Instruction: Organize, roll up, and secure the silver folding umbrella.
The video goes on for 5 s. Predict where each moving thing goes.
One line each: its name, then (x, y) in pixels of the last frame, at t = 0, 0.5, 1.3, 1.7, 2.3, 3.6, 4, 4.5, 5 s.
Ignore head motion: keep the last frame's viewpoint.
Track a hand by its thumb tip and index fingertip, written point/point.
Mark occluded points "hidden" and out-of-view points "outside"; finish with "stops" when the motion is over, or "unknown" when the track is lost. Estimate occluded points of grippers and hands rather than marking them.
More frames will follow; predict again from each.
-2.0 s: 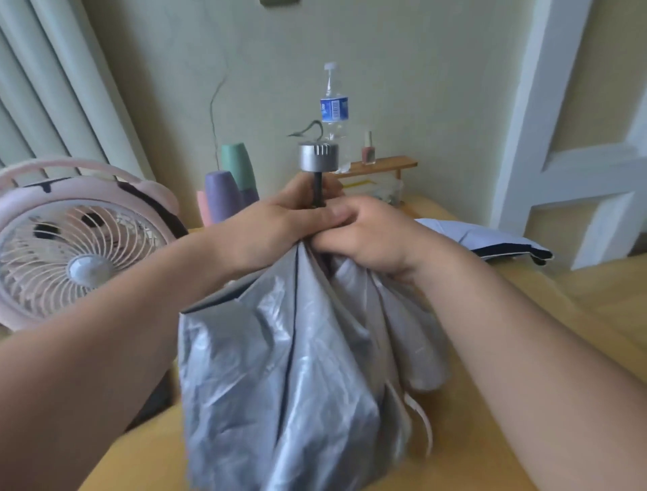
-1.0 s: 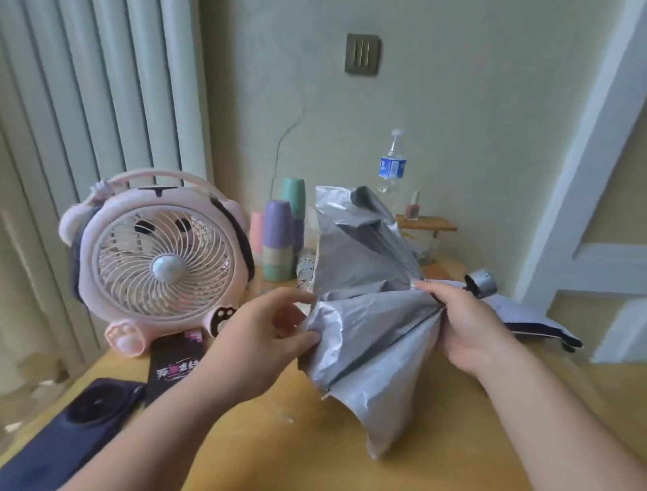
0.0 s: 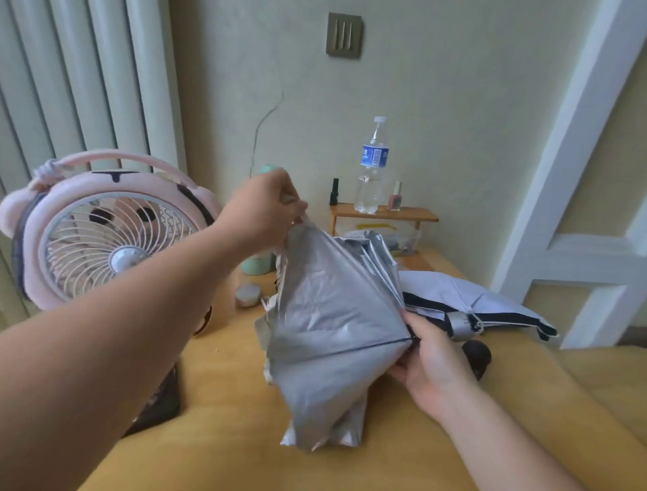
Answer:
silver folding umbrella: (334, 339) (352, 334) (353, 334) (345, 317) (365, 219) (356, 329) (347, 335) (338, 355) (339, 364)
left hand: (301, 206)/(293, 204) (353, 380)/(348, 358) (336, 339)/(358, 325) (374, 387)/(368, 375) (338, 243)/(358, 245) (298, 336)/(309, 308) (295, 349)/(264, 330) (284, 418)/(306, 412) (348, 380)/(332, 331)
right hand: (393, 308)/(380, 304) (388, 309)/(376, 309) (389, 302)/(386, 330) (405, 298)/(389, 306) (423, 267)/(406, 262) (401, 323)/(399, 335) (393, 386)/(383, 330) (322, 303)/(328, 297) (373, 382)/(384, 376)

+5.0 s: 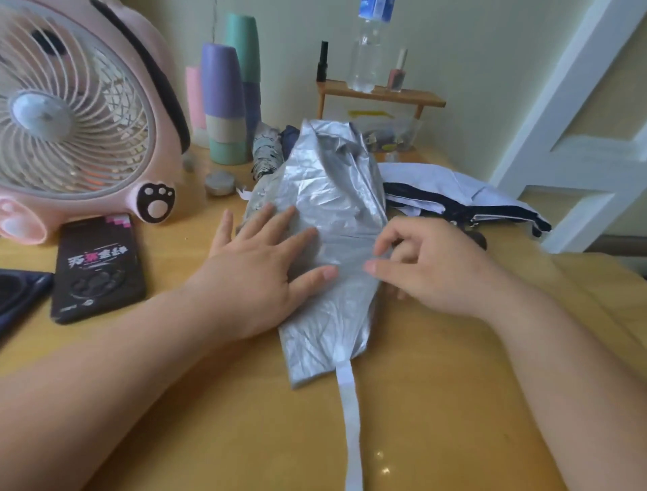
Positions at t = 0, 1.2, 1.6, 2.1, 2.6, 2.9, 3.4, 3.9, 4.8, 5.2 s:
silver folding umbrella: (326, 248) (322, 251) (330, 249) (331, 247) (338, 240) (340, 246) (334, 249) (330, 253) (329, 258) (341, 253)
left hand: (337, 260)/(319, 216) (346, 387)/(356, 267) (360, 375)/(301, 332) (372, 392)/(348, 355) (308, 340)/(302, 338) (312, 350)/(312, 349) (366, 334)/(379, 297) (366, 395)/(371, 291) (394, 402)/(428, 352) (331, 249)/(329, 228)
right hand: (364, 266)/(375, 260) (390, 311)/(388, 257) (393, 318)/(380, 275) (403, 296)/(393, 263) (414, 290)/(401, 261) (402, 333)/(384, 271) (408, 362)/(381, 293) (402, 282)/(395, 276) (394, 257)/(401, 269) (392, 239)/(395, 210)

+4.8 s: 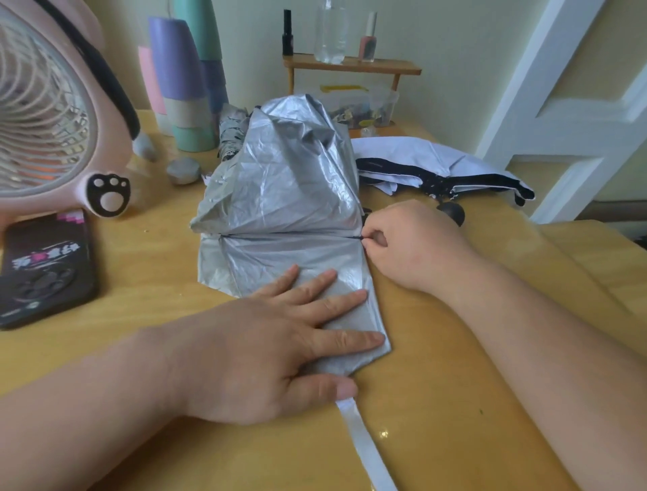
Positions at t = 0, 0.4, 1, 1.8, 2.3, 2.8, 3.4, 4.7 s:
silver folding umbrella: (291, 238) (302, 232) (298, 231) (303, 230) (305, 221) (289, 223) (301, 231) (294, 237)
left hand: (357, 384)/(395, 329) (283, 227)/(282, 204) (275, 228)/(245, 145) (275, 239)/(278, 161) (300, 299)/(329, 223) (331, 314)/(321, 234) (338, 371)/(350, 268) (342, 378)/(372, 303)
right hand: (366, 233)/(374, 245) (361, 214)/(362, 183) (357, 220)/(347, 202) (369, 227)/(352, 151) (377, 260)/(344, 208) (374, 316)/(343, 244) (380, 317)/(348, 251) (396, 332)/(361, 300)

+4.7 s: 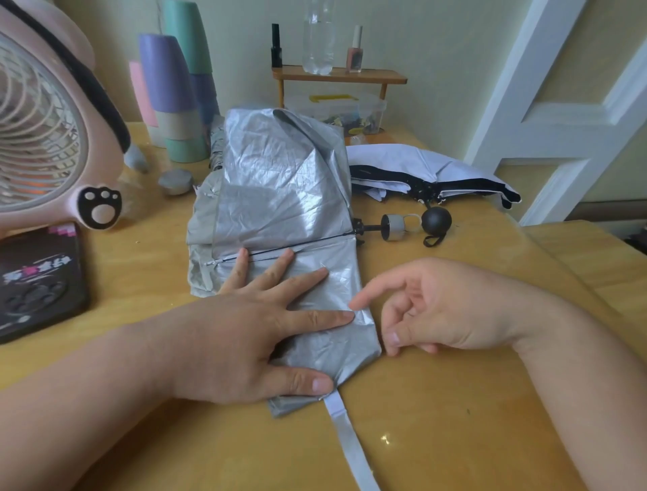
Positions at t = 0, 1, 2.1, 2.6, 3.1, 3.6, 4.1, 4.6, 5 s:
silver folding umbrella: (283, 246) (277, 240) (262, 241) (273, 228) (279, 233) (282, 234) (282, 235) (284, 238) (279, 230)
left hand: (332, 383)/(360, 308) (310, 387)/(327, 282) (302, 376)/(319, 269) (299, 298)/(298, 248) (320, 350)/(325, 250) (340, 397)/(338, 253) (346, 375)/(353, 269) (341, 385)/(350, 278) (342, 373)/(347, 274)
right hand: (385, 336)/(350, 305) (364, 231)/(360, 229) (327, 278)/(315, 198) (337, 350)/(321, 280) (350, 319)/(337, 278) (349, 309)/(341, 267) (352, 322)/(346, 270) (359, 292)/(341, 268) (250, 258)/(261, 226)

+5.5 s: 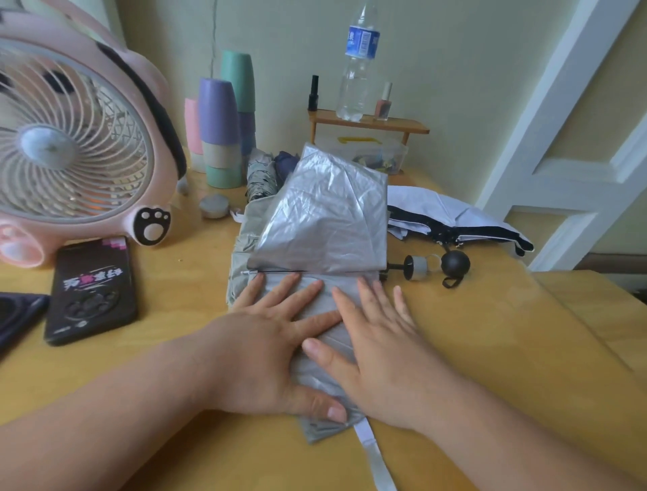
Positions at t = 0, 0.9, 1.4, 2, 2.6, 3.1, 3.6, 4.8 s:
silver folding umbrella: (318, 271) (333, 278) (328, 280) (329, 284) (324, 280) (324, 281) (319, 283) (328, 272)
left hand: (344, 410)/(350, 297) (295, 286)/(284, 202) (322, 359)/(332, 312) (315, 314)/(335, 285) (348, 371)/(377, 321) (365, 443)/(382, 370) (365, 447)/(368, 385) (252, 290)/(274, 278)
right hand: (311, 341)/(335, 277) (376, 280)/(402, 225) (387, 319)/(375, 283) (412, 306)/(380, 277) (381, 338)/(369, 317) (382, 311)/(394, 325) (380, 297)/(387, 288) (370, 280)/(353, 263)

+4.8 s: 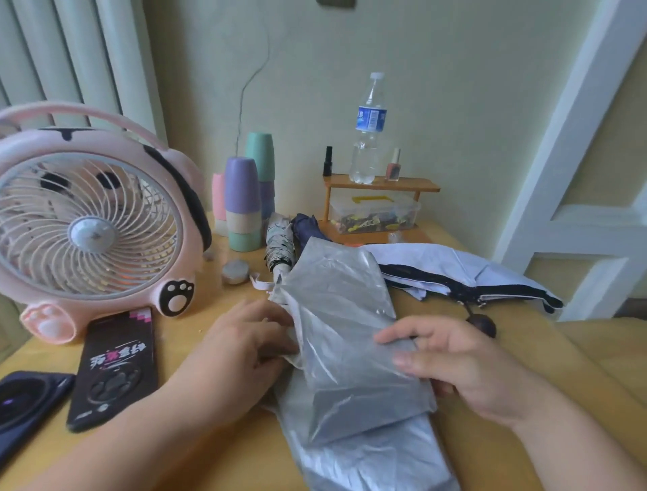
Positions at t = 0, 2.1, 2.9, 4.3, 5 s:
silver folding umbrella: (349, 349) hidden (345, 352) (334, 336) (341, 370)

